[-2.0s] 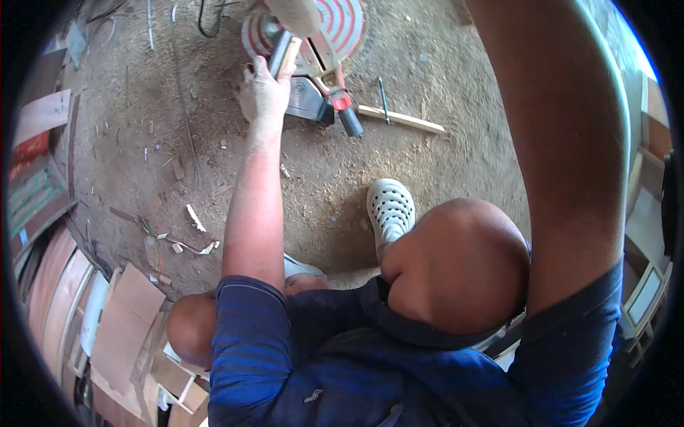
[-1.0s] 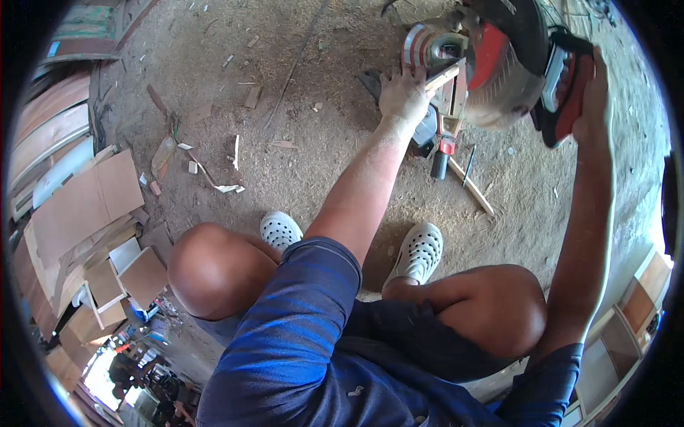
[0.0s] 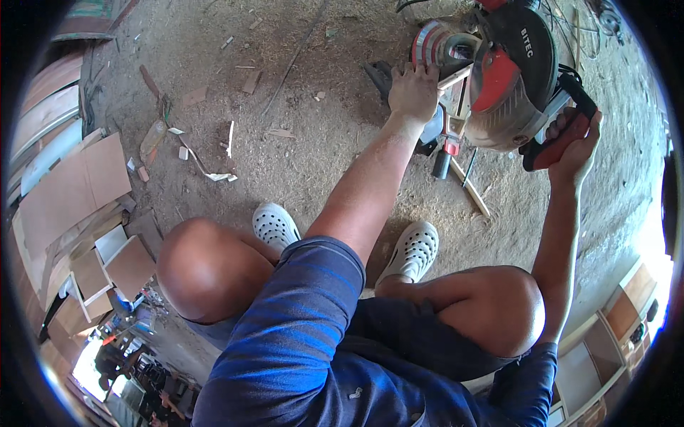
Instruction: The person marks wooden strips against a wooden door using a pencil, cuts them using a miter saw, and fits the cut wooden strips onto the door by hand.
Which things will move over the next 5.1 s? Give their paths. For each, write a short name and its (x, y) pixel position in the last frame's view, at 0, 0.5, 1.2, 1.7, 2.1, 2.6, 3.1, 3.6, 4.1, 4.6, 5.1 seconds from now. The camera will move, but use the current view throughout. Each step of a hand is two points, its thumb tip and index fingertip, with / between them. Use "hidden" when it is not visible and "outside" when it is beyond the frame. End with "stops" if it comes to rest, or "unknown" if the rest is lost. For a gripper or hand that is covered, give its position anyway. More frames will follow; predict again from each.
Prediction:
red and black miter saw: (502, 81) (499, 84) (494, 89) (488, 90) (504, 81) (506, 66) (496, 55) (498, 51) (502, 52) (503, 61) (503, 61)
short wooden strip: (449, 81) (448, 81) (449, 83) (452, 84) (457, 83) (455, 104) (448, 146) (517, 176) (531, 207) (452, 202) (447, 214)
left hand: (443, 91)/(429, 70) (442, 90)/(429, 70) (436, 86)/(427, 66) (434, 85)/(427, 65) (442, 89)/(428, 68) (415, 102)/(397, 80) (385, 129)/(377, 137) (397, 121)/(393, 131) (393, 115)/(401, 144) (404, 189)/(395, 179) (410, 205)/(404, 192)
right hand: (597, 113)/(570, 111) (593, 123)/(564, 117) (580, 134)/(554, 125) (568, 144)/(542, 131) (603, 104)/(574, 96) (594, 14)/(587, 16) (590, 4)/(586, 10) (590, 3)/(588, 11) (597, 9)/(597, 13) (593, 120)/(593, 113) (475, 208)/(481, 202)

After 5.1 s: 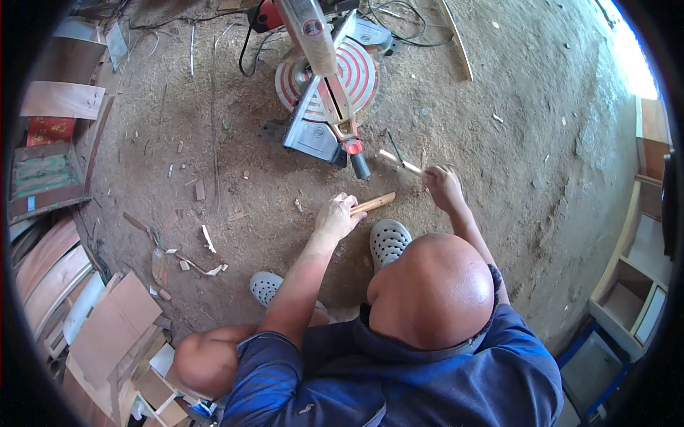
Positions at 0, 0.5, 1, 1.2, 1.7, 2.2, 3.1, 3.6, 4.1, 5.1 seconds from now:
red and black miter saw: (321, 56) (321, 56) (321, 56) (321, 56) (321, 56) (321, 56) (321, 56) (321, 56) (321, 56) (330, 35)
short wooden strip: (408, 167) (418, 180) (381, 178) (374, 176) (383, 197) (371, 187) (346, 154) (341, 150) (305, 125) (316, 106)
left hand: (365, 215)/(354, 207) (367, 211)/(359, 206) (354, 160)/(361, 159) (336, 174)/(338, 170) (382, 213)/(380, 207) (372, 193)/(372, 188) (352, 155)/(350, 149) (350, 152)/(340, 146) (301, 147)/(299, 142) (315, 127)/(310, 118)
right hand: (426, 179)/(429, 170) (437, 197)/(433, 193) (418, 201)/(411, 186) (425, 185)/(423, 166) (406, 156)/(401, 144) (407, 146)/(401, 137) (387, 176)/(383, 155) (384, 179)/(376, 167) (378, 195)/(374, 184) outside

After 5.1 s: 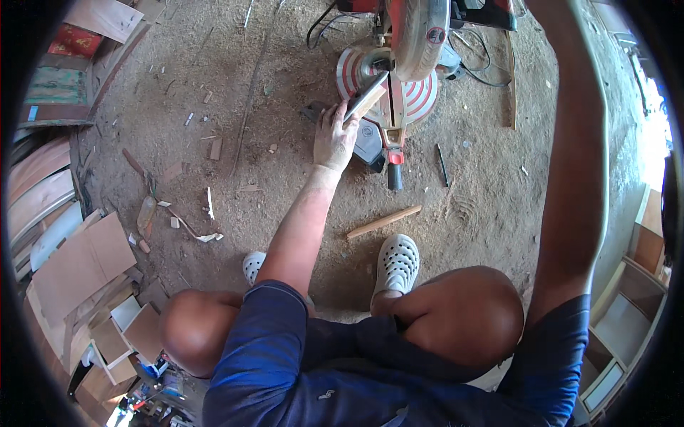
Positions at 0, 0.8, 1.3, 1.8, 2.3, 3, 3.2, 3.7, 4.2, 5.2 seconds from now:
red and black miter saw: (415, 45) (419, 54) (419, 64) (415, 70) (411, 81) (407, 87) (410, 87) (409, 89) (406, 89) (405, 81)
right hand: outside outside (505, 11)/(477, 31) (505, 23)/(480, 44) (507, 51)/(480, 71) (507, 68)/(478, 84) (512, 67)/(482, 82) (509, 72)/(481, 85) (509, 77)/(476, 94) (507, 68)/(477, 83)

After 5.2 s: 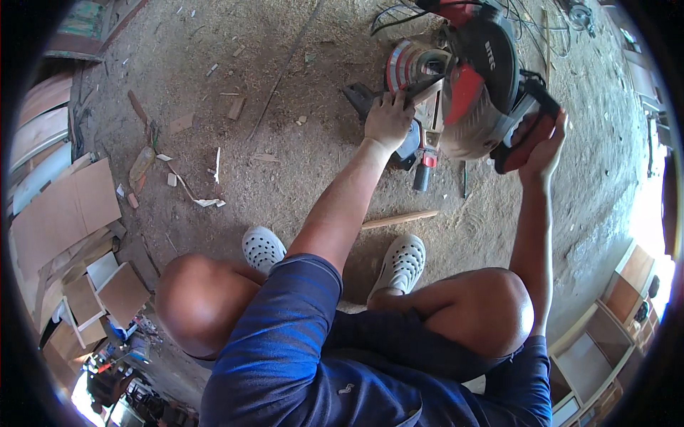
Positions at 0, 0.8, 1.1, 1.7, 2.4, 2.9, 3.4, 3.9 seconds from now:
red and black miter saw: (472, 94) (476, 92) (467, 95) (466, 100) (471, 93) (485, 61) (479, 58) (480, 63)
short wooden strip: (424, 95) (427, 94) (423, 94) (424, 97) (424, 94) (417, 102) (395, 163) (450, 201)
left hand: (406, 114)/(410, 103) (405, 115)/(412, 102) (406, 115)/(409, 105) (407, 116)/(411, 105) (404, 113)/(409, 103) (402, 117)/(404, 104) (397, 167)/(399, 163) (452, 206)/(453, 199)
right hand: (563, 114)/(532, 117) (568, 106)/(538, 115) (558, 120)/(527, 125) (552, 132)/(520, 134) (570, 111)/(537, 109) (569, 24)/(581, 20) (574, 19)/(572, 15) (514, 193)/(508, 173)

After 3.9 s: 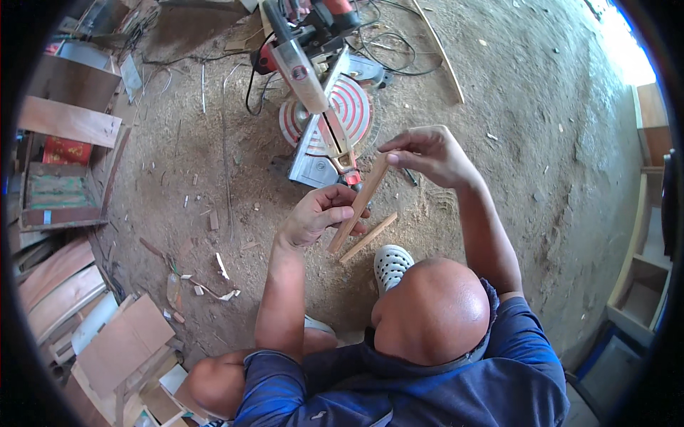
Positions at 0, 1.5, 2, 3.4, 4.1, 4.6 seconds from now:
short wooden strip: (369, 238) (378, 231) (369, 191) (320, 165) (319, 145) (323, 140)
short wooden strip: (358, 204) (409, 189) (400, 189) (362, 233) stops
left hand: (350, 209)/(358, 200) (373, 240)/(369, 233) (371, 205)/(376, 186) (317, 187)/(315, 176) (318, 176)/(316, 158) (320, 169)/(321, 151)
right hand: (388, 160)/(382, 147) (390, 179)/(380, 167) (395, 190)/(378, 176) (371, 158)/(368, 152) (388, 160)/(386, 154) outside

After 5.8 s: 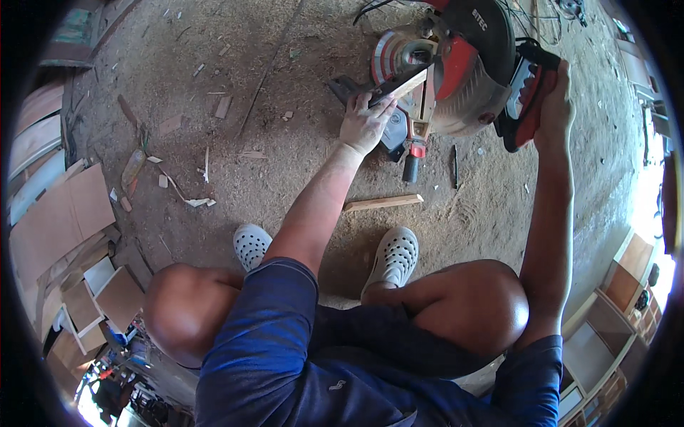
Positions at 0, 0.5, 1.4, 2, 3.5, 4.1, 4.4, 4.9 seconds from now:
red and black miter saw: (468, 73) (462, 79) (459, 83) (457, 82) (458, 82) (458, 83) (456, 84) (448, 88)
right hand: (559, 62)/(530, 67) (559, 81)/(531, 83) (553, 96)/(524, 97) (555, 95)/(524, 96) (555, 92)/(525, 93) (553, 99)/(524, 98) (549, 103)/(520, 101) (537, 122)/(507, 116)

